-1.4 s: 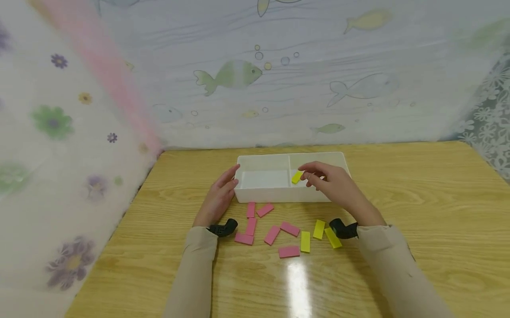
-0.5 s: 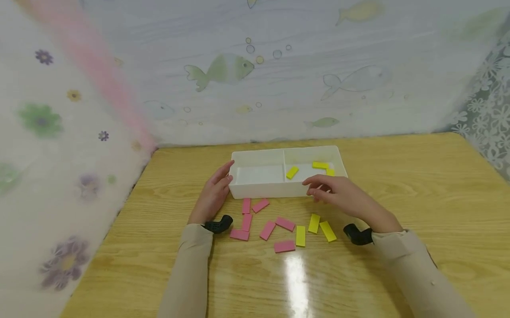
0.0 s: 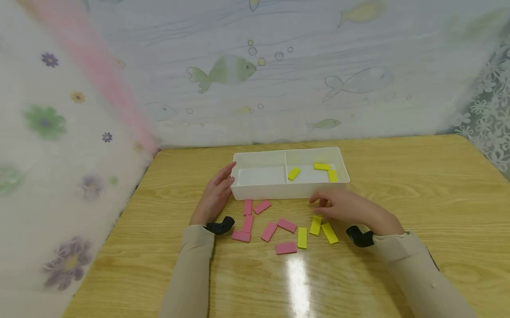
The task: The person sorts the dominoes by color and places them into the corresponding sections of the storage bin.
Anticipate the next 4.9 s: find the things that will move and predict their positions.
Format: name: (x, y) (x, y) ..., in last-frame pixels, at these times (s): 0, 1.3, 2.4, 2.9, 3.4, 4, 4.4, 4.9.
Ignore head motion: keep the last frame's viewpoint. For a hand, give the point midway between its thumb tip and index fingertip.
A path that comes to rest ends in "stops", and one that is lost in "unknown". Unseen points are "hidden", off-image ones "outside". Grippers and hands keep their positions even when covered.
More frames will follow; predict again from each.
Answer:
yellow domino: (330, 233) (326, 224) (311, 210) (307, 204) (290, 206) (276, 195) (272, 182) (293, 164)
right hand: (309, 209) (315, 217) (307, 208) (304, 200) (292, 207) (276, 199) (273, 186) (292, 169)

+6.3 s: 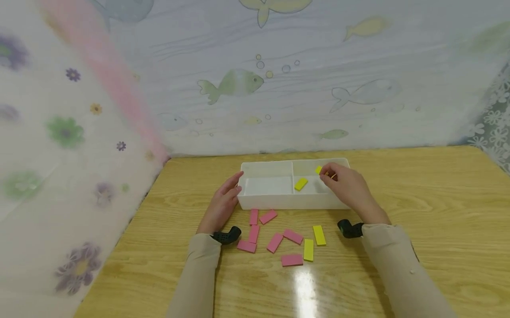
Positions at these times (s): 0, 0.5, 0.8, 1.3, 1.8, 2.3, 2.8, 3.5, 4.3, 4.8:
yellow domino: (320, 170) (319, 172) (319, 174) (316, 180) (319, 189) stops
right hand: (318, 177) (317, 182) (316, 181) (316, 178) (315, 180) (315, 173) (308, 184) (305, 211) (309, 233) (312, 233)

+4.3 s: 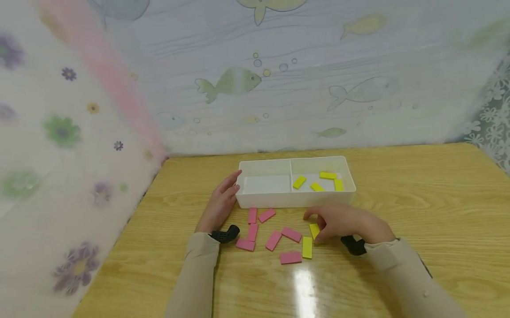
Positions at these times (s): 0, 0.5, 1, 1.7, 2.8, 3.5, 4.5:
yellow domino: (316, 232) (314, 229) (306, 226) (304, 205) (320, 177) (326, 173) (322, 167)
right hand: (307, 231) (310, 231) (303, 226) (299, 204) (318, 179) (330, 178) (324, 168)

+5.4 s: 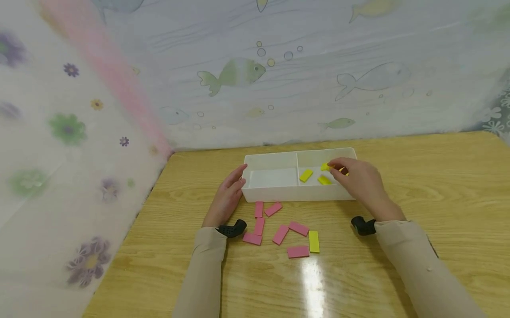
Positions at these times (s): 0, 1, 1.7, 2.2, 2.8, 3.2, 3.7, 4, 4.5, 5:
yellow domino: (314, 241) (314, 241) (314, 241) (314, 241) (314, 241) (314, 241) (314, 241) (314, 243) (315, 234) (318, 227)
right hand: (327, 169) (325, 173) (324, 167) (317, 171) (305, 200) (306, 217) (303, 231) (303, 232) (307, 226) (309, 221)

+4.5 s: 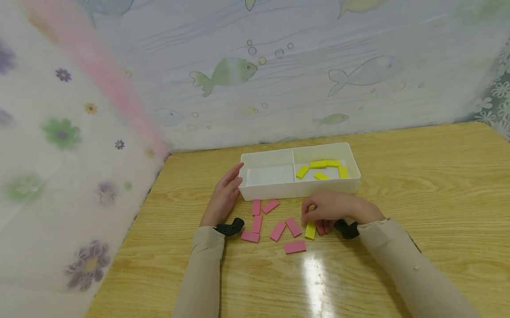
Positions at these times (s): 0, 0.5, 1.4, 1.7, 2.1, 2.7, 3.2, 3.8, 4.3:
yellow domino: (311, 230) (314, 222) (308, 200) (309, 195) (313, 181) (321, 169) (334, 160) (337, 162) (339, 163)
right hand: (302, 222) (305, 217) (301, 194) (303, 190) (309, 177) (322, 163) (336, 157) (339, 157) (341, 158)

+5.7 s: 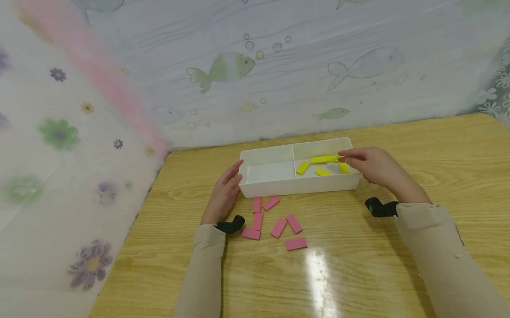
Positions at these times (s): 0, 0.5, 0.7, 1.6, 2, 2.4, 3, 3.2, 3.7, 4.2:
yellow domino: (333, 158) (326, 167) stops
right hand: (338, 156) (339, 158) (338, 158) (344, 149) (347, 144) (347, 147) (346, 150) stops

